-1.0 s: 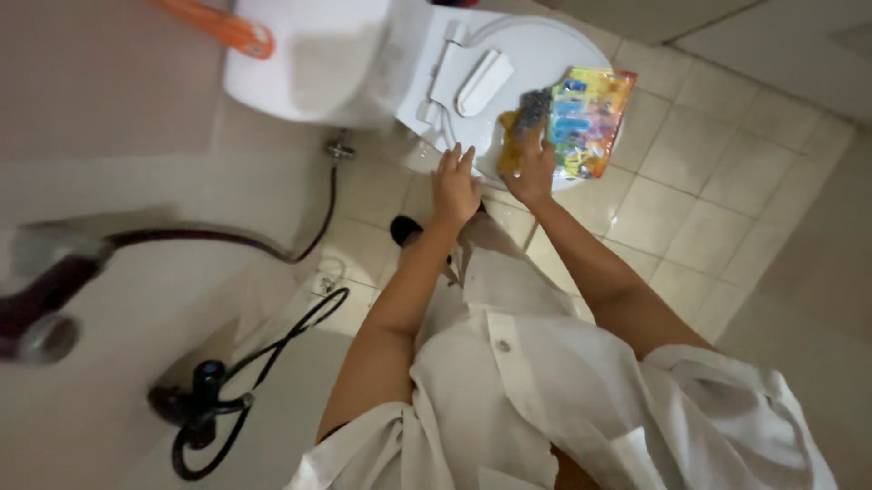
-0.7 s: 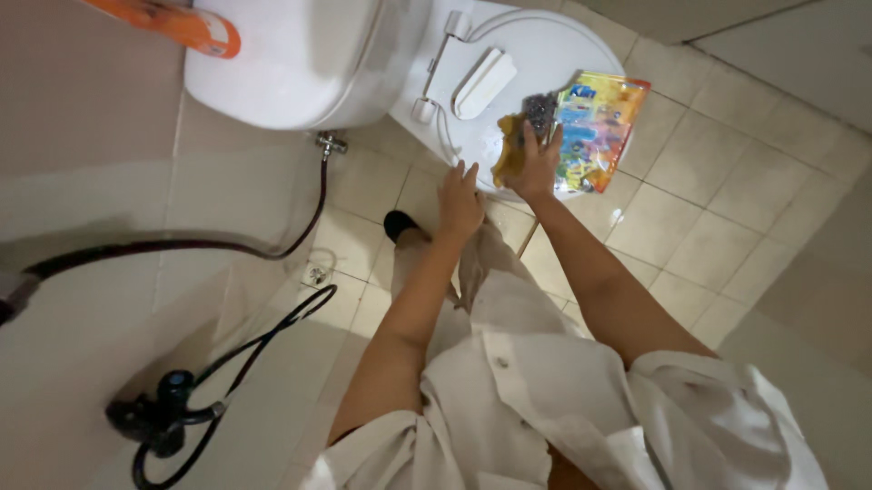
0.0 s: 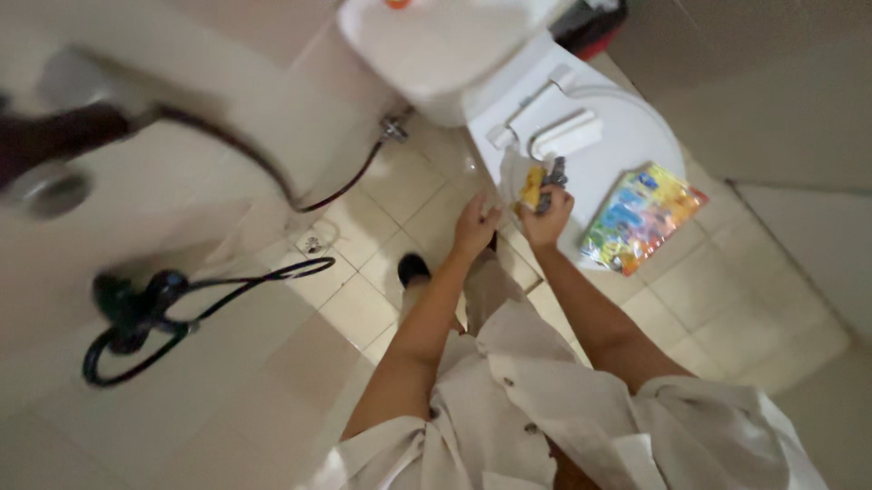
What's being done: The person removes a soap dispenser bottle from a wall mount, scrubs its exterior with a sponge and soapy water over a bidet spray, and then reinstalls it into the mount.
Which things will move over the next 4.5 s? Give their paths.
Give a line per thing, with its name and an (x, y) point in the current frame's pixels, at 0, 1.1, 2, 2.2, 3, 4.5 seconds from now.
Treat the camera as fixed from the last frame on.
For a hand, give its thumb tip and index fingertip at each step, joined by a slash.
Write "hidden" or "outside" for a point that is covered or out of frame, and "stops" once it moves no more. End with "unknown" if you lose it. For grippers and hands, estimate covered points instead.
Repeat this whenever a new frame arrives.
yellow sponge and steel wool scourer bunch: (542, 184) (227, 298) (270, 284) (256, 290) (318, 255) (597, 174)
left hand: (497, 207)/(482, 191) (211, 308)/(226, 290) (283, 294)/(281, 286) (259, 296)/(263, 289) (323, 261)/(328, 252) (586, 199)/(587, 166)
right hand: (517, 203)/(539, 190) (249, 301)/(234, 285) (195, 261)/(170, 252) (185, 261)/(168, 255) (326, 233)/(335, 219) (631, 222)/(645, 225)

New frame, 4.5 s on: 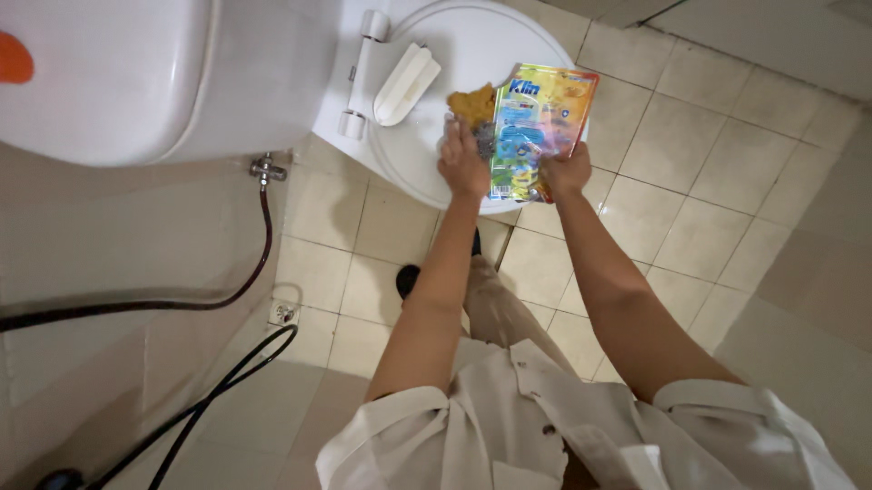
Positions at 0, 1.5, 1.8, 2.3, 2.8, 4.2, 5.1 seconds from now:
yellow sponge and steel wool scourer bunch: (474, 117) (455, 111) (455, 111) (455, 111) (455, 111) (466, 149) (178, 279)
colorful Klin detergent pouch: (540, 132) (530, 131) (530, 134) (530, 132) (519, 142) (539, 141) (539, 141)
left hand: (477, 152)/(458, 114) (503, 121)/(510, 121) (497, 114)/(505, 116) (521, 119)/(512, 115) (488, 116)/(490, 129) (466, 177)/(427, 152) (176, 358)/(129, 335)
right hand: (545, 151)/(565, 146) (564, 144)/(565, 142) (563, 141)/(563, 138) (562, 136)/(562, 134) (551, 142)/(550, 139) (481, 171)/(513, 140) (138, 404)/(113, 303)

